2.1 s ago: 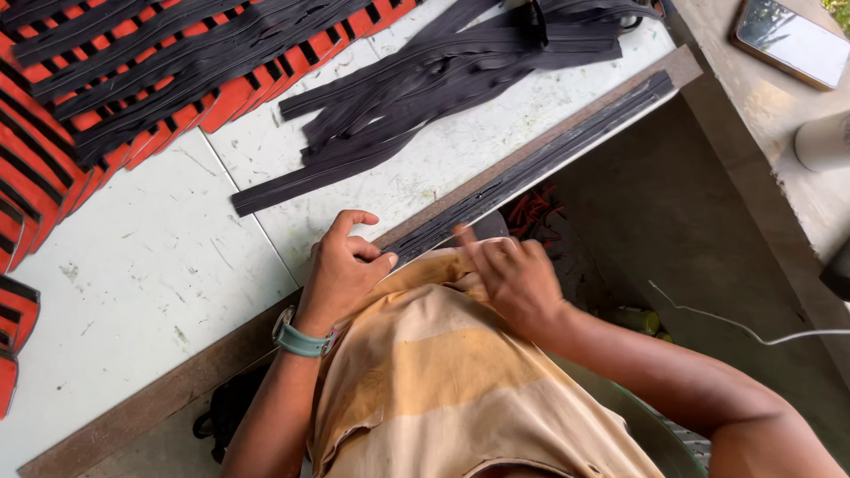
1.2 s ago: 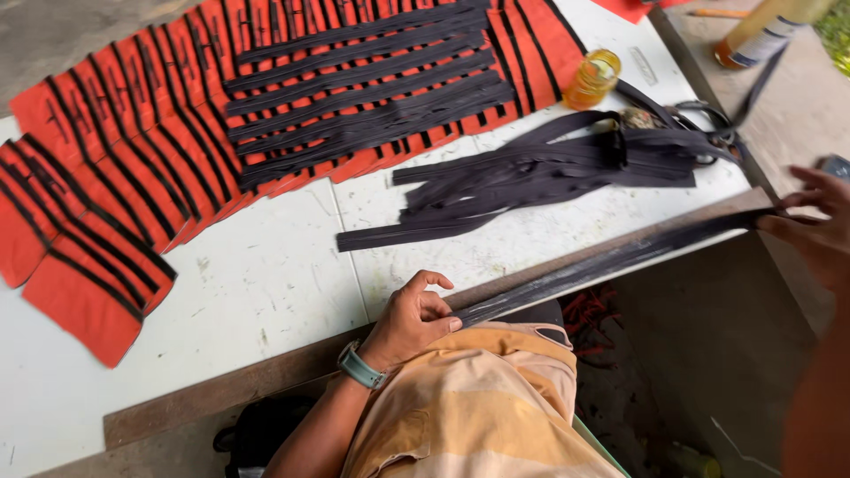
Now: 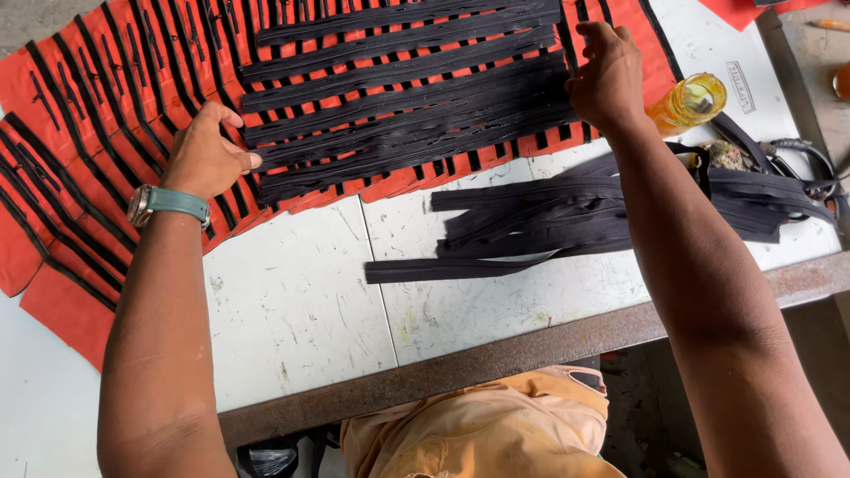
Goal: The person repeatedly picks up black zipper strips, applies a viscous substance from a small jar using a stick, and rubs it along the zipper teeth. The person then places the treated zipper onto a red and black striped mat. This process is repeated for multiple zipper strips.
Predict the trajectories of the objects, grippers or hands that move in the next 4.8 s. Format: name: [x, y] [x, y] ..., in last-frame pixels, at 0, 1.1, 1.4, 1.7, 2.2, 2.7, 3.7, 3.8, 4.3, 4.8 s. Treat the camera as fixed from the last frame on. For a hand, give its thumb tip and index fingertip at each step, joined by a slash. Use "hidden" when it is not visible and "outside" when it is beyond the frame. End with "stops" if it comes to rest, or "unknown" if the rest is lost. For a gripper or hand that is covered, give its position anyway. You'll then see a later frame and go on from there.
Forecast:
black zipper strip: [412, 122] [513, 161] [513, 161] [513, 161] [513, 161] [513, 161] [513, 161] [513, 161] [513, 161] hidden
black zipper strip: [551, 255] [619, 367] [659, 364] [660, 327] [655, 332] [649, 344] [652, 320] [655, 331] [669, 325] [647, 322]
left hand: [255, 163]/[235, 128] [525, 358]/[504, 339] [496, 382]/[496, 365] [492, 372]/[489, 361] [505, 370]/[491, 357] [506, 370]/[491, 357] [496, 359]/[489, 345] [497, 362]/[490, 348] [506, 367]/[491, 350] [495, 366]/[483, 350]
right hand: [572, 81]/[583, 24] [714, 405]/[695, 322] outside/[837, 300] outside [831, 295]/outside [760, 156]/[716, 114] outside [840, 352]/outside [826, 346]/outside [797, 379]/[824, 302]

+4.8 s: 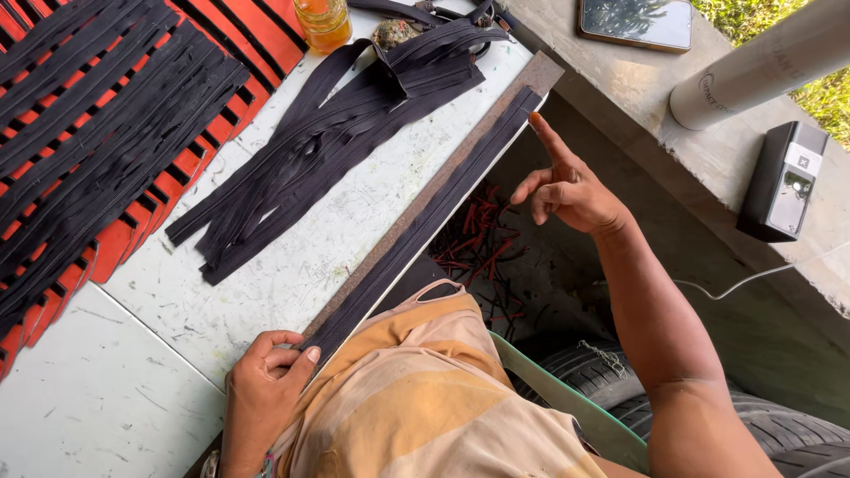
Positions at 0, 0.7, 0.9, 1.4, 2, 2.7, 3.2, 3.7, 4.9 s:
black zipper strip: [424, 223] [426, 223] [427, 219] [425, 229] [436, 234] [436, 243] [424, 216] [421, 211] [406, 234]
left hand: [313, 351]/[301, 343] [313, 349]/[300, 340] [311, 346]/[299, 336] [314, 348]/[302, 337] [326, 360]/[312, 340] [335, 348]/[324, 332] [308, 348]/[289, 329] [308, 351]/[286, 330] [301, 362]/[279, 338]
right hand: [544, 194]/[535, 118] [516, 221]/[500, 139] [514, 243]/[488, 178] [479, 280]/[453, 206] [438, 110]/[399, 62] [403, 10]/[350, 11] [460, 311]/[443, 210] [435, 334]/[405, 250] [384, 375]/[350, 331]

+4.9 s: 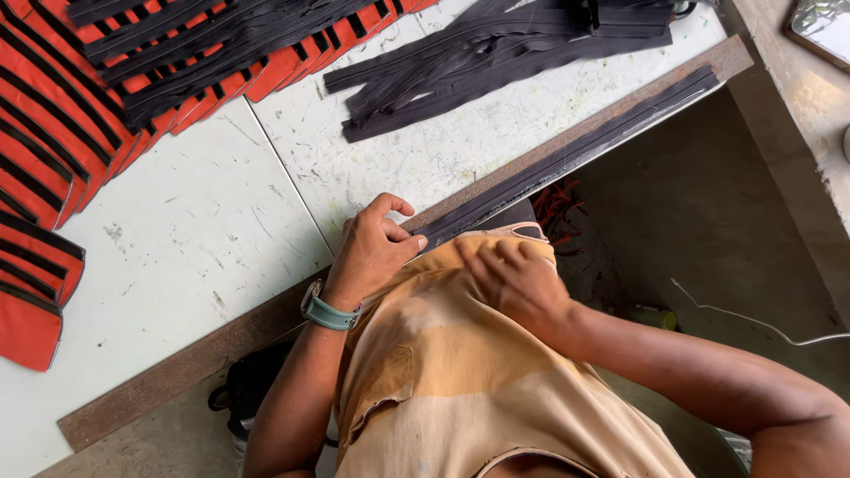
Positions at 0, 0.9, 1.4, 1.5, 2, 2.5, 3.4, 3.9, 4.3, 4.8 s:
right hand: [476, 286]/[464, 233] outside unknown

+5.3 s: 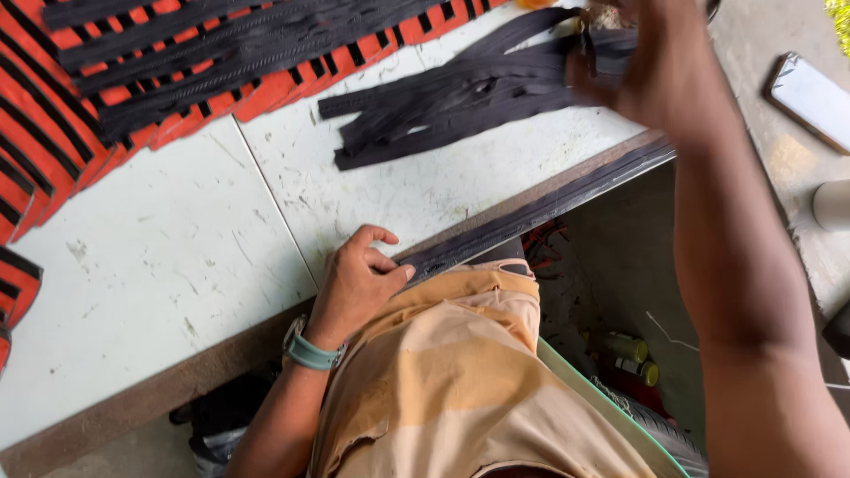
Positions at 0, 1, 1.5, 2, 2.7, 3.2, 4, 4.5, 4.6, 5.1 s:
black zipper strip: [555, 200] [563, 195] [561, 197] [568, 195] [568, 198] [573, 201] [822, 174] [793, 45] [710, 117] [569, 194]
left hand: [410, 267]/[394, 241] [411, 269]/[394, 242] [411, 268]/[394, 241] [415, 268]/[399, 243] [417, 268]/[401, 243] [418, 270]/[403, 245] [665, 223]/[833, 200] [659, 200]/[686, 49] [563, 220]/[574, 109] [446, 253]/[429, 201]

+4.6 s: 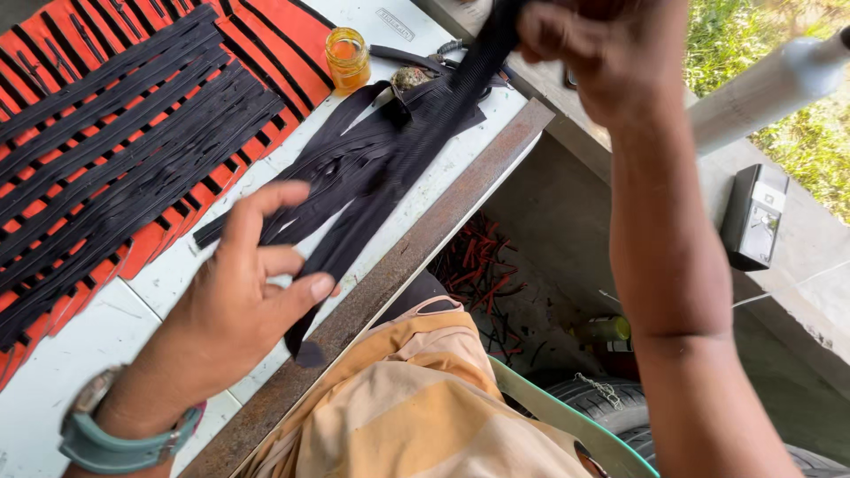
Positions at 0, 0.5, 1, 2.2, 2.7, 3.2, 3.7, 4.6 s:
black zipper strip: [412, 159] [424, 229] [424, 230] [424, 227] [422, 218] stops
left hand: [330, 283]/[304, 195] [326, 326]/[299, 285] [326, 338]/[292, 302] [310, 335]/[282, 309] [307, 337]/[276, 312] [307, 340]/[278, 315] [313, 341]/[288, 311] [311, 341]/[285, 312]
right hand: [535, 34]/outside [525, 131]/[551, 90] [492, 88]/[523, 4] [525, 166]/[521, 70] [526, 185]/[523, 119] [506, 225]/[482, 156] [483, 249]/[445, 205] [473, 260]/[445, 205]

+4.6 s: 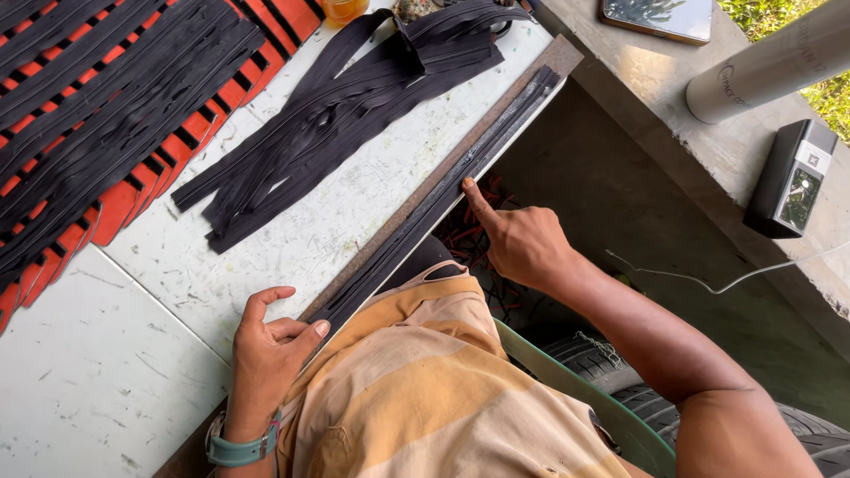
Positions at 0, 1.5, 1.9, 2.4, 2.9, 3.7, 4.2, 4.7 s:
black zipper strip: [441, 198] [442, 196] [443, 193] [442, 194] [435, 201] [427, 210] [427, 215] [410, 214]
right hand: [497, 240]/[469, 179] [520, 228]/[514, 134] [499, 258]/[477, 170] [470, 308]/[421, 241] [455, 301]/[427, 229] [403, 14]/outside [409, 2]/outside unknown

